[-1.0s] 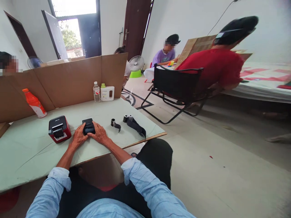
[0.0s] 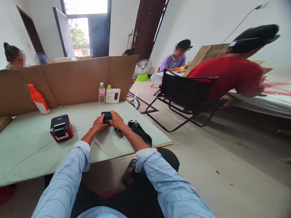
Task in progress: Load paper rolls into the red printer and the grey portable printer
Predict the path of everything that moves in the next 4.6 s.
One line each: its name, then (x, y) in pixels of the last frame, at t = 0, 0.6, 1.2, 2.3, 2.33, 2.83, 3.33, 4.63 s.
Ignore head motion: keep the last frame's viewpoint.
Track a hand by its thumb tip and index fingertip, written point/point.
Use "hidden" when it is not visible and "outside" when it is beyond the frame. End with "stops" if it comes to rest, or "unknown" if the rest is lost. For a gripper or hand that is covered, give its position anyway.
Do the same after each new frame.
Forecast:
red and black printer: (61, 128) (61, 128) (61, 128) (63, 129) (64, 130) (88, 127) stops
left hand: (108, 125)/(104, 115) (59, 127)/(56, 119) (60, 137)/(48, 127) (66, 138)/(59, 128) (67, 138)/(59, 128) (88, 138)/(80, 124) (85, 137)/(80, 125) (83, 134)/(83, 128)

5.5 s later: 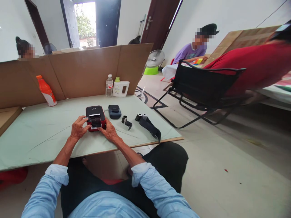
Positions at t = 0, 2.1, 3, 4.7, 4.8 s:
red and black printer: (96, 117) (94, 115) (91, 115) (91, 107) (91, 107)
black paper roll with loose strip: hidden (96, 121) (94, 120) (153, 99) (157, 101)
left hand: (90, 125)/(89, 120) (89, 114)/(89, 108) (88, 115)/(88, 108) (144, 99)/(150, 101) (147, 101)/(153, 103)
right hand: (97, 127)/(101, 116) (96, 122)/(99, 110) (94, 123)/(97, 111) (171, 112)/(166, 113) (170, 115)/(166, 115)

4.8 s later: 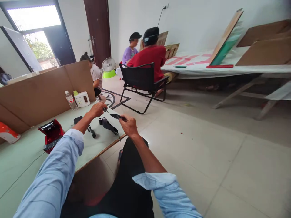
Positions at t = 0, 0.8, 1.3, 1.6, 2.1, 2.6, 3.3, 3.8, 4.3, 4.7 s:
black paper roll with loose strip: (106, 110) (107, 119) (97, 124) (99, 122) (99, 125) (93, 121) (69, 157) (50, 143) (55, 141) (54, 141)
left hand: (101, 111)/(106, 111) (101, 122)/(108, 117) (93, 125)/(99, 122) (97, 123)/(102, 119) (93, 125)/(100, 121) (89, 122)/(93, 122) (72, 155)/(77, 156) (52, 145)/(56, 141) (57, 144)/(60, 141) (56, 145)/(58, 145)
right hand: (118, 118)/(117, 119) (111, 129)/(110, 126) (108, 131)/(105, 132) (111, 128)/(108, 128) (107, 131)/(106, 131) (109, 127)/(109, 123) (76, 156)/(78, 162) (57, 142)/(56, 144) (61, 139)/(59, 140) (63, 138)/(58, 140)

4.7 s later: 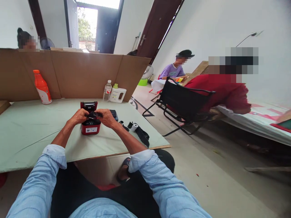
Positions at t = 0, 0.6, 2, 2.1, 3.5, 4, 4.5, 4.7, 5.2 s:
red and black printer: (90, 120) (90, 120) (90, 121) (89, 121) (90, 120) (78, 117) (64, 121) stops
left hand: (88, 119)/(89, 121) (88, 120)/(86, 121) (85, 128)/(85, 115) (85, 129)/(85, 115) (89, 129)/(86, 117) (76, 127)/(71, 114) (62, 130)/(55, 117) (62, 128)/(59, 114) (107, 121)/(106, 108)
right hand: (98, 117)/(92, 116) (95, 117)/(90, 117) (95, 128)/(90, 125) (95, 128)/(90, 125) (92, 128)/(96, 115) (78, 125)/(83, 112) unknown

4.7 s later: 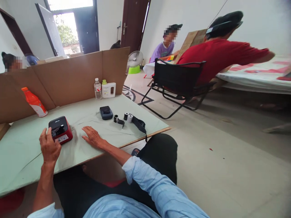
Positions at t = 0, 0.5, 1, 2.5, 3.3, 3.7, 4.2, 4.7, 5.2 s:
grey portable printer: (106, 113) (106, 113) (107, 111) (92, 124) stops
left hand: (59, 138)/(53, 126) (102, 120)/(99, 108) (107, 118)/(108, 104) (92, 130)/(88, 121) (92, 130)/(87, 122) (93, 131)/(88, 122) (93, 131)/(88, 125) (91, 130)/(88, 125) (86, 124)/(87, 120)
right hand: (82, 137)/(80, 130) (97, 133)/(95, 132) (96, 133)/(95, 132) (95, 131)/(95, 121) stops

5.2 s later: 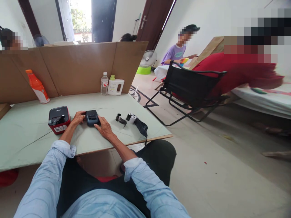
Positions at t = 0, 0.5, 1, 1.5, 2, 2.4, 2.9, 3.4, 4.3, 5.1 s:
left hand: (86, 117)/(88, 112) (87, 117)/(88, 111) (87, 118)/(88, 111) (87, 118)/(88, 110) (87, 117)/(87, 110) (88, 113)/(86, 111) (89, 115)/(89, 109) (92, 119)/(89, 109) stops

